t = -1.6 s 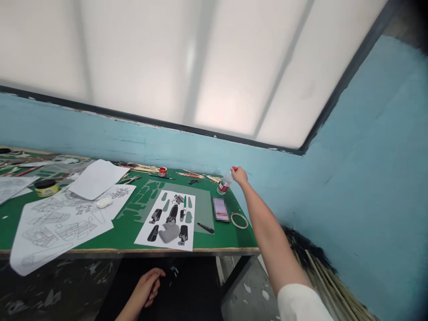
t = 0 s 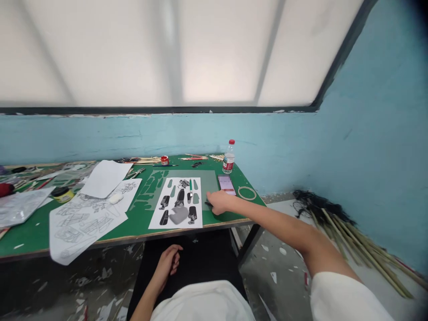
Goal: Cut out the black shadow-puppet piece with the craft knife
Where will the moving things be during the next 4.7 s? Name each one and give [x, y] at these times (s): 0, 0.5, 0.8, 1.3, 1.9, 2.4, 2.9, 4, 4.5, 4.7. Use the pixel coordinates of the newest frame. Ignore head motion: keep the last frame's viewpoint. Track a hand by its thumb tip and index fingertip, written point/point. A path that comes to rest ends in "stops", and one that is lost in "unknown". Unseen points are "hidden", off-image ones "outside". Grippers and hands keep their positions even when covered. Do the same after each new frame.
black craft knife: [209, 204] [210, 201] [207, 198] [185, 188] [179, 189] [185, 190] [187, 187] [215, 207] stops
thin roll of white tape: [247, 193] [247, 193] [247, 193] [247, 193] [247, 193] [247, 193] [247, 193] [247, 193] [215, 252] [206, 276]
left hand: [180, 245]/[182, 248] [186, 244]/[187, 252] [177, 229]/[179, 236] [185, 192]/[186, 191] [181, 190]/[183, 191] [182, 193]/[183, 193] [184, 193]/[185, 194] [184, 194]/[184, 197] [190, 265]/[196, 245] [197, 288]/[202, 279]
right hand: [211, 209]/[209, 201] [209, 205]/[210, 200] [206, 200]/[208, 199] [181, 188]/[182, 185] [188, 184]/[189, 181] [185, 186]/[186, 184] [183, 188]/[183, 187] [245, 198]/[246, 194] [229, 273]/[225, 272] [219, 304]/[205, 296]

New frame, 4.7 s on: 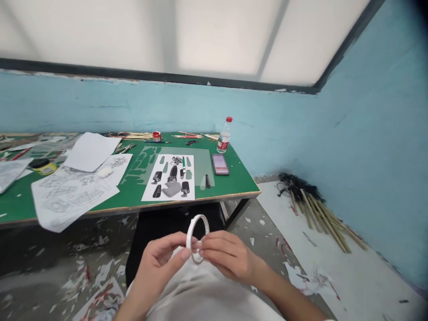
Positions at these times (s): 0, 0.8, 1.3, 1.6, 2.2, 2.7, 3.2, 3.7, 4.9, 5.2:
thin roll of white tape: [198, 237] [202, 240] [198, 236] [195, 236] [191, 232] [196, 236] [197, 237] [192, 235] [191, 232] [198, 235]
left hand: [190, 247]/[195, 240] [204, 256]/[208, 264] [201, 252]/[207, 259] [201, 249]/[206, 254] [200, 241]/[205, 241] [202, 243]/[206, 245] [199, 236]/[205, 240] [200, 235]/[205, 236] [199, 236]/[205, 239] [202, 237]/[202, 252]
right hand: [209, 258]/[197, 252] [215, 245]/[207, 237] [214, 241]/[211, 244] [212, 240]/[210, 242] [211, 234]/[212, 237] [214, 231]/[212, 227] [208, 232]/[204, 224] [206, 234]/[202, 232] [207, 234]/[203, 238] [208, 239]/[205, 243]

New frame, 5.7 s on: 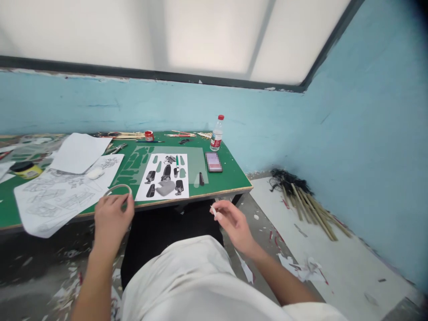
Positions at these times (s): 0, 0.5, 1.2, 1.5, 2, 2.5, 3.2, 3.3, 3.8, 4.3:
short strip of white tape: [213, 211] [198, 217] [198, 228] [199, 229] [201, 231] [196, 223] [200, 223] stops
left hand: [133, 196]/[133, 198] [181, 222]/[184, 211] [187, 229]/[195, 223] [188, 233]/[198, 224] [188, 235]/[197, 226] [181, 230]/[184, 229] [192, 233]/[199, 232] stops
right hand: [217, 214]/[212, 211] [221, 210]/[197, 211] [204, 229]/[199, 232] [202, 230]/[198, 234] [199, 233]/[202, 237] [199, 230]/[202, 234] [201, 232]/[196, 234] [201, 232]/[195, 235] [202, 232]/[198, 236] [202, 232]/[200, 235]

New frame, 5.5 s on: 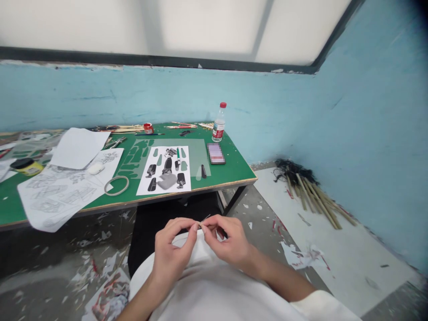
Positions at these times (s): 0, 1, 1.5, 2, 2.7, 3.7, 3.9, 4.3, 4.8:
short strip of white tape: [204, 219] [199, 221] [192, 223] [196, 234] [184, 237] [184, 220] [188, 224] [193, 227] [193, 228]
left hand: [194, 225]/[197, 228] [195, 223]/[199, 223] [187, 215]/[196, 216] [194, 234]/[199, 219] [183, 232]/[188, 215] [175, 221]/[161, 215] [178, 224]/[165, 221] [182, 228]/[169, 229] [183, 230]/[170, 231]
right hand: [203, 227]/[202, 230] [204, 225]/[200, 227] [205, 233]/[197, 230] [202, 247]/[193, 253] [202, 248]/[191, 249] [200, 228]/[200, 227] [201, 228]/[200, 227] stops

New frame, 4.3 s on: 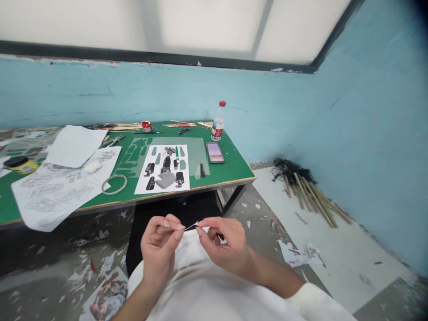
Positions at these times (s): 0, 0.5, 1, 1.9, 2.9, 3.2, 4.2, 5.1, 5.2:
short strip of white tape: [191, 226] [192, 227] [191, 228] [190, 229] [191, 230] [190, 231] [190, 216] stops
left hand: [181, 228]/[167, 228] [181, 229]/[168, 230] [181, 229]/[169, 231] [177, 224]/[164, 219] [180, 227]/[166, 220] [180, 230]/[165, 222] [193, 228]/[197, 225] stops
right hand: [201, 228]/[200, 229] [202, 227]/[201, 229] [201, 228]/[201, 230] [203, 234]/[197, 230] [201, 232]/[198, 233] [200, 234]/[198, 237] [201, 228]/[198, 222] stops

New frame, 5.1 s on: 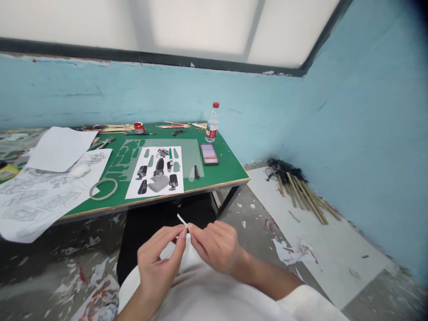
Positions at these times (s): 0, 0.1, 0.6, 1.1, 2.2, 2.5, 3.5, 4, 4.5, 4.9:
short strip of white tape: [182, 220] [181, 221] [180, 230] [185, 235] [187, 246] [187, 247] [184, 245] [183, 244] [183, 243] [184, 238]
left hand: [184, 234]/[189, 233] [184, 233]/[189, 232] [182, 232]/[183, 224] [171, 240]/[177, 239] [177, 248]/[184, 251] [177, 252]/[185, 252] [172, 263]/[176, 264] [178, 245]/[181, 251] [178, 244]/[180, 250] [178, 241]/[183, 238]
right hand: [192, 235]/[190, 227] [193, 235]/[190, 226] [194, 233]/[189, 234] [199, 238]/[193, 235] [197, 250]/[190, 245] [195, 253]/[190, 247] [197, 257]/[192, 251] [192, 250]/[186, 246] [194, 247]/[188, 247] [193, 245]/[190, 246]

